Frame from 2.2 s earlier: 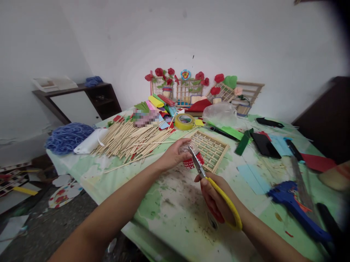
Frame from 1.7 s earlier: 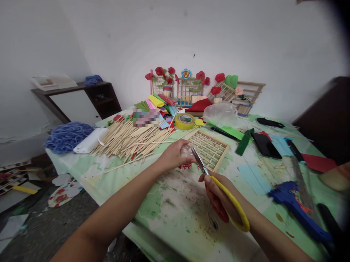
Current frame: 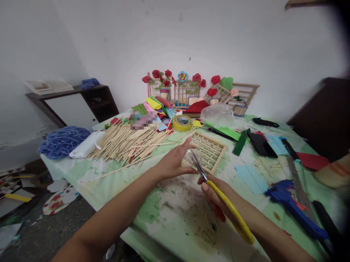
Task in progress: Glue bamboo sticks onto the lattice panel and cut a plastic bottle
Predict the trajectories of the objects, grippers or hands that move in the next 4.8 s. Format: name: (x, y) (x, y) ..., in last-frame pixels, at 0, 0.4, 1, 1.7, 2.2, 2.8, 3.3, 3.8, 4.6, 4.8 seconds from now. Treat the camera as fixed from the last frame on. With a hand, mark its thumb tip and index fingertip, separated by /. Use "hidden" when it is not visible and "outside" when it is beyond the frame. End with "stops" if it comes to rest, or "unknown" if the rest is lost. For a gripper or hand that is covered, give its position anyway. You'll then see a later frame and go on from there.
scissors with red and yellow handles: hidden (213, 189) (212, 186) (212, 187) (218, 165) (224, 143) (222, 141) (220, 144) (222, 163) (222, 169)
clear plastic bottle piece: (190, 158) (188, 157) (186, 153) (190, 160) (192, 157) (222, 113) (222, 116) (221, 118) (206, 138) (204, 143)
red bottle label: hidden hidden hidden hidden hidden (210, 110) (213, 112) (215, 120) (206, 138) (203, 143)
left hand: (197, 175)/(193, 136) (195, 174)/(191, 134) (194, 169)/(187, 135) (197, 181)/(196, 147) (197, 174)/(199, 147) (206, 151)/(199, 132) (233, 178)/(216, 138) (227, 172)/(214, 141) (211, 150)/(205, 127) (208, 151)/(203, 133)

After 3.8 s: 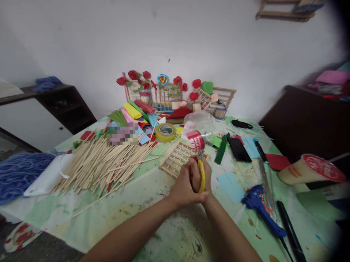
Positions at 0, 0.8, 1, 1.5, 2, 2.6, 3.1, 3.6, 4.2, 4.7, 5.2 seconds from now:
scissors with red and yellow handles: (201, 167) (204, 190) (204, 196) (220, 180) (224, 180) stops
clear plastic bottle piece: (201, 138) (188, 160) (186, 164) (186, 169) (200, 190) (198, 190) (201, 192) (199, 183) (208, 186) (201, 194) (196, 191)
red bottle label: (196, 140) (187, 161) (185, 167) (179, 183) (188, 203) (186, 201) (190, 196) (187, 197) (223, 199) (216, 204) (209, 196)
left hand: (209, 196)/(196, 160) (193, 175)/(186, 146) (191, 173)/(186, 151) (187, 179)/(186, 161) (198, 202)/(204, 183) (198, 193)/(199, 182) (202, 208)/(203, 181) (198, 191)/(198, 176) (192, 178)/(194, 177) (201, 199)/(203, 192) (199, 190)/(195, 186)
right hand: (192, 160)/(192, 161) (191, 184)/(191, 185) (191, 195)/(192, 190) (219, 185)/(225, 173) (201, 209)/(208, 172) (201, 198)/(203, 185) (201, 199)/(205, 180) (206, 188)/(208, 177) (211, 191)/(209, 181) (204, 202)/(210, 208) (214, 191)/(206, 179)

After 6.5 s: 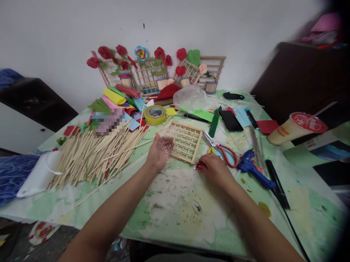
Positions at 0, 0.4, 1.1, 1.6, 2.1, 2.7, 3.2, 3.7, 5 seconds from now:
clear plastic bottle piece: (165, 148) (164, 147) (165, 147) (165, 147) (176, 153) (185, 155) (186, 147) (183, 152) (175, 147)
red bottle label: (201, 166) (213, 155) (236, 163) (258, 157) hidden hidden hidden hidden hidden
left hand: (157, 134)/(164, 138) (156, 133)/(163, 138) (157, 134)/(163, 138) (157, 135)/(163, 138) (177, 143)/(176, 146) (182, 152)/(189, 149) (184, 156)/(181, 145) (182, 154)/(179, 151) (183, 154)/(178, 137)
right hand: (200, 165)/(200, 169) (220, 154)/(218, 154) (241, 165)/(238, 167) (246, 164)/(245, 166) unknown

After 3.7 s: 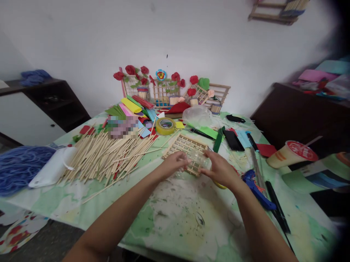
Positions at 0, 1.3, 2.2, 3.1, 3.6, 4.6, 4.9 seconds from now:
scissors with red and yellow handles: (220, 183) (218, 167) (217, 190) (213, 195) stops
clear plastic bottle piece: (192, 163) (186, 158) (183, 153) (188, 162) (188, 162) (190, 166) (190, 166)
left hand: (194, 164)/(189, 162) (193, 165)/(190, 149) (187, 158)/(183, 142) (193, 165)/(191, 149) (193, 165)/(190, 150) (197, 170)/(193, 154) (196, 169)/(192, 155)
right hand: (199, 170)/(200, 152) (224, 179)/(224, 167) (218, 195)/(203, 182) (211, 194)/(197, 190) (212, 194)/(198, 188) (211, 189)/(199, 187) (210, 188)/(200, 188)

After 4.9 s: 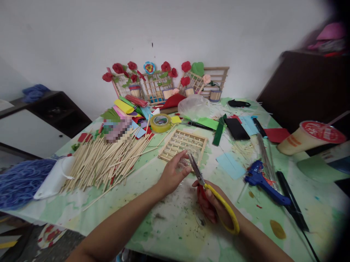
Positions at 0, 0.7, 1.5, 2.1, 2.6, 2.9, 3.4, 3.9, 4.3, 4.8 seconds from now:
scissors with red and yellow handles: (208, 194) (208, 198) (206, 199) (206, 198) (216, 188) (219, 181) (225, 177) (228, 177) (230, 178) (236, 180)
clear plastic bottle piece: (184, 164) (179, 160) (186, 167) (186, 167) (178, 156) (174, 160) (158, 147) (187, 156) (202, 177) (206, 175)
left hand: (190, 168)/(186, 151) (186, 176)/(174, 144) (194, 186)/(180, 152) (195, 183)/(182, 151) (181, 160)/(177, 144) (171, 147)/(177, 151) (165, 145)/(163, 140) (197, 157)/(197, 158) (197, 171)/(197, 174) (200, 169)/(204, 166)
right hand: (205, 188)/(196, 187) (196, 203)/(196, 192) (195, 207)/(196, 194) (196, 201)/(196, 194) (205, 184)/(206, 178) (208, 177)/(209, 175) (218, 169)/(215, 169) (221, 169)/(216, 169) (219, 177)/(218, 164) (220, 181)/(223, 166)

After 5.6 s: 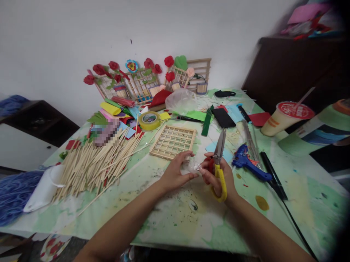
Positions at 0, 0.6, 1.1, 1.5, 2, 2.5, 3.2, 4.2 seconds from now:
scissors with red and yellow handles: (218, 167) (220, 166) (196, 186) (207, 175) (215, 163) (212, 161) (196, 137) (195, 141)
clear plastic bottle piece: (193, 167) (195, 160) (188, 172) (187, 162) (183, 167) (183, 168) (177, 162) (164, 151)
left hand: (197, 177)/(194, 153) (193, 172)/(188, 146) (185, 158)/(197, 158) (181, 160)/(192, 154) (176, 148)/(194, 158) (176, 152)/(191, 156) (172, 151)/(183, 151) (170, 148)/(166, 141)
right hand: (200, 170)/(206, 156) (203, 167)/(209, 155) (198, 180)/(191, 174) (202, 173)/(203, 160) (202, 162)/(210, 151) (200, 160)/(209, 149) (196, 142)/(201, 131) (195, 145)/(197, 134)

